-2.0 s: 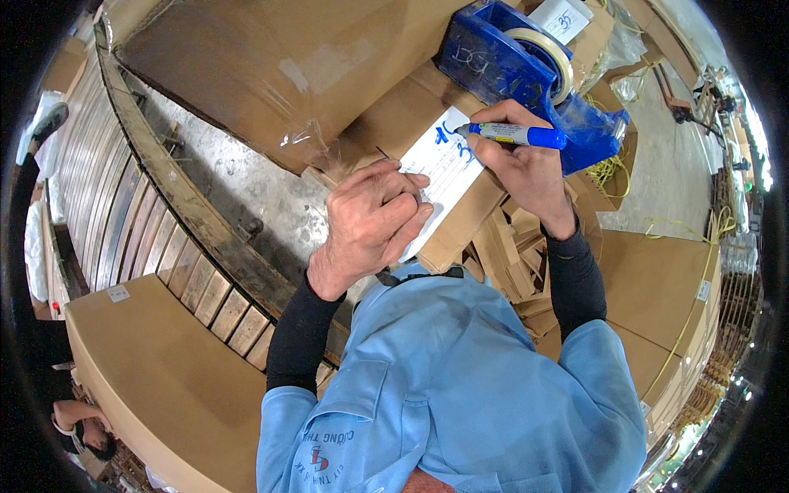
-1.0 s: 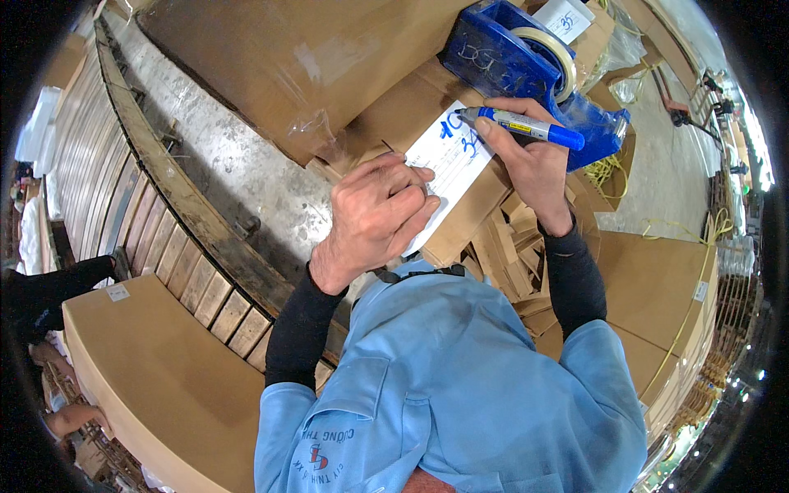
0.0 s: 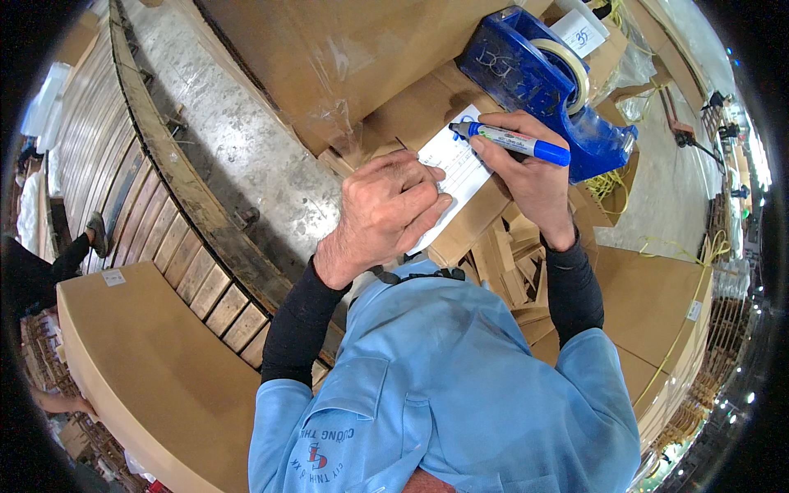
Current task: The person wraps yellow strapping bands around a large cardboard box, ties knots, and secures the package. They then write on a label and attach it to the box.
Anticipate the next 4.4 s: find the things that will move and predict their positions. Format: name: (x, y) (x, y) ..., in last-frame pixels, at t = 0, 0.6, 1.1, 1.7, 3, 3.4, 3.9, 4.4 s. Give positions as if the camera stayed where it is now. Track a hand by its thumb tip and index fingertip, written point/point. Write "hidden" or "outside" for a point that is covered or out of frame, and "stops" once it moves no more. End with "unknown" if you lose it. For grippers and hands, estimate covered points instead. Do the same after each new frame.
white paper label marked 10 and 34: (452, 175) (450, 169) (442, 160) (440, 160) (430, 134) (430, 134) (430, 134) (406, 150)
blue marker pen: (510, 141) (508, 148) (518, 129) (500, 121) (506, 216) (486, 244) (486, 227) outside
blue marker cap: hidden hidden hidden hidden (400, 237) (417, 249) (423, 230) hidden
left hand: (443, 199)/(421, 201) (438, 193)/(419, 195) (429, 186)/(412, 190) (430, 182)/(409, 190) (441, 274)/(401, 218) (448, 273)/(400, 241) (446, 254)/(408, 213) (376, 192)/(332, 164)
right hand: (474, 143)/(480, 124) (474, 155)/(475, 132) (489, 130)/(497, 117) (466, 124)/(473, 108) (473, 234)/(474, 203) (440, 276)/(444, 240) (436, 258)/(436, 218) outside

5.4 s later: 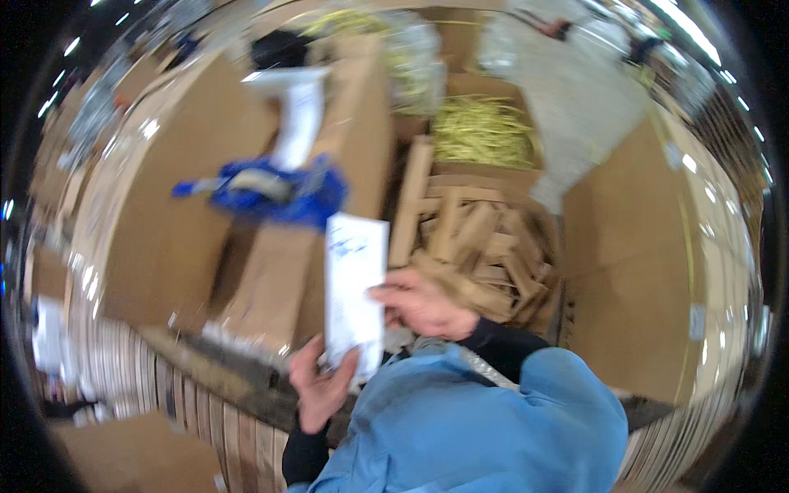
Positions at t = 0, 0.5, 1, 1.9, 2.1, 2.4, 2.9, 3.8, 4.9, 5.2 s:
white paper label marked 10 and 34: (355, 293) (391, 240) (362, 218) (361, 195) (361, 196) (363, 198) (367, 196) (364, 217) (392, 197) (379, 183)
left hand: (352, 352)/(327, 338) (327, 309)/(314, 300) (289, 213)/(288, 228) (354, 212)/(333, 227) (353, 218)/(341, 230) (352, 219)/(342, 233) (345, 227)/(338, 243) (340, 209)/(331, 226) (333, 191)/(340, 199) (323, 190)/(332, 202)
right hand: (370, 291)/(359, 298) (402, 243)/(394, 256) (382, 210)/(373, 222) (373, 209)/(365, 223) (374, 209)/(368, 228) (369, 216)/(364, 235) (373, 214)/(365, 226) (372, 212)/(361, 214) (400, 196)/(385, 183) (387, 206)/(374, 195)

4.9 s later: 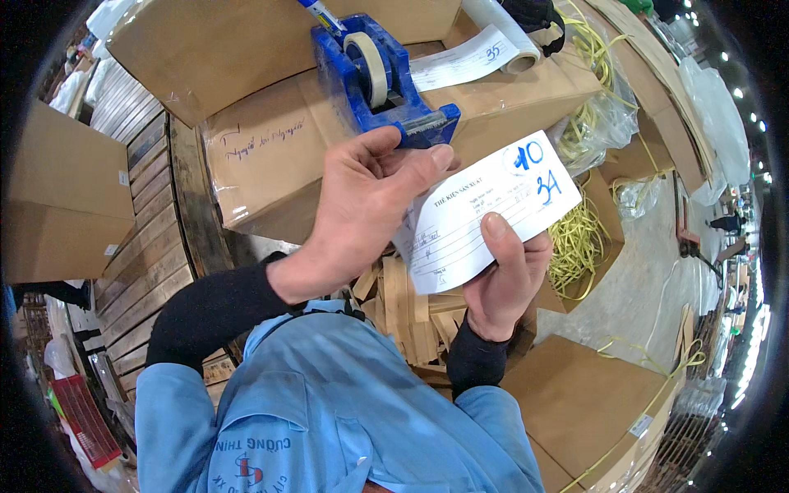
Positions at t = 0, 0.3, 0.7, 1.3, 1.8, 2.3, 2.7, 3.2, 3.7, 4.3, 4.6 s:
white paper label marked 10 and 34: (481, 211) (483, 185) (472, 179) (452, 192) (458, 273) (375, 386) (392, 444) outside (501, 481) (595, 416) (639, 368)
left hand: (447, 144)/(441, 156) (438, 130)/(430, 149) (429, 134)/(426, 155) (422, 156)/(425, 147) (419, 243)/(422, 211) (375, 357)/(375, 340) (401, 427)/(393, 416) outside (505, 465)/(500, 461) (595, 399)/(593, 394) (640, 347)/(640, 341)
right hand: (489, 221)/(490, 194) (465, 209)/(466, 187) (450, 200)/(452, 181) (435, 211)/(430, 198) (425, 283)/(423, 270) (350, 380)/(360, 370) (373, 440)/(383, 435) outside (490, 485)/(493, 482) (587, 423)/(590, 418) (636, 376)/(637, 371)

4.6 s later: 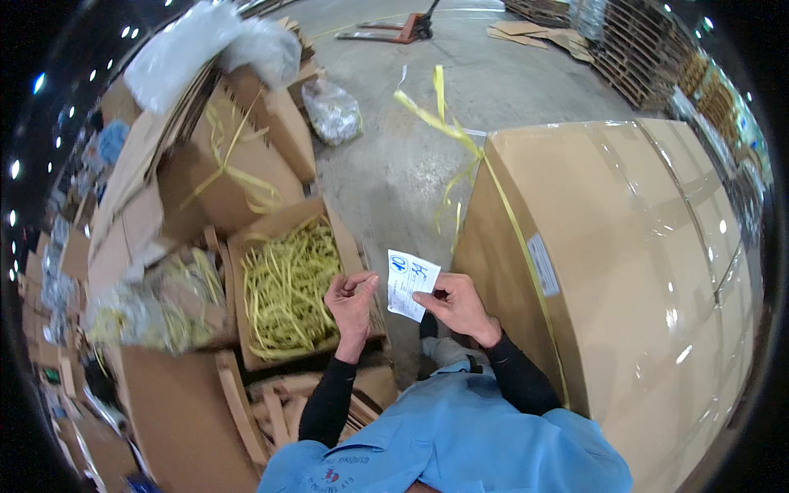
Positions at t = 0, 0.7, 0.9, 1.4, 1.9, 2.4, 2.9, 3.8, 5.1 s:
white paper label marked 10 and 34: (411, 286) (401, 133) (415, 108) (492, 100) (563, 128) (599, 152) (593, 151) (601, 143) (603, 150)
left hand: (375, 281)/(361, 285) (383, 115)/(383, 109) (402, 90)/(404, 85) (490, 81)/(494, 77) (573, 125)/(577, 123) (604, 148)/(606, 144) (605, 146)/(607, 143) (606, 147)/(608, 152) (616, 140)/(620, 140)
right hand: (420, 298)/(416, 288) (406, 129)/(408, 126) (416, 111)/(421, 109) (491, 106)/(502, 111) (544, 125)/(560, 137) (594, 133)/(605, 145) (597, 145)/(604, 150) (598, 142)/(600, 145) (582, 143)/(588, 146)

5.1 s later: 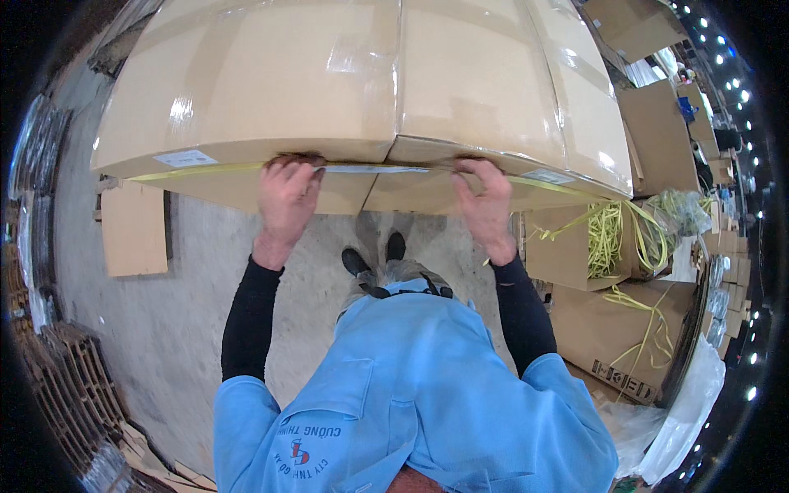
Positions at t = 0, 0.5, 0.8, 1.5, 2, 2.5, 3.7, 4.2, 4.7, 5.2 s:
left hand: (317, 176)/(317, 168) (299, 295)/(288, 290) (341, 381)/(326, 384) (266, 339)/(253, 339) (231, 319)/(222, 318) (175, 270)/(167, 271) (145, 174)/(148, 170) (183, 132)/(186, 122) (228, 210)/(227, 202) (355, 210)/(351, 206)
right hand: (457, 178)/(459, 164) (493, 182)/(496, 173) (414, 268)/(412, 257) (251, 274)/(250, 264) (254, 59)/(265, 39) (263, 43)/(285, 17) (254, 11)/(272, 7) (215, 134)/(242, 116) (263, 243)/(288, 230) (524, 241)/(545, 227)

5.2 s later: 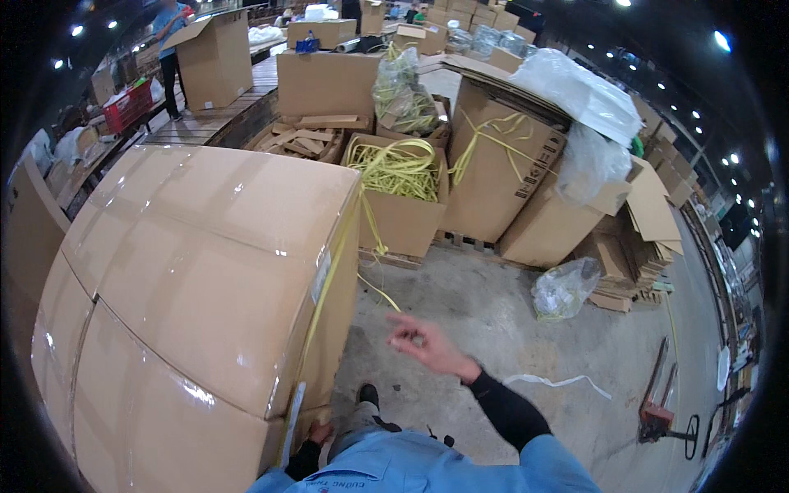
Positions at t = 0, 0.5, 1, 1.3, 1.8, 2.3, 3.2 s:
left hand: (334, 427)/(329, 428) (360, 331)/(350, 330) (402, 218)/(397, 223) (353, 220)/(348, 224) (318, 254)/(315, 263) (265, 260)/(265, 269) (174, 182)/(171, 185)
right hand: (392, 347)/(384, 318) (256, 143)/(227, 126) (376, 150)/(367, 151) (335, 158)/(326, 161) (277, 204)/(272, 211) (219, 198)/(214, 205) (235, 101)/(238, 102)

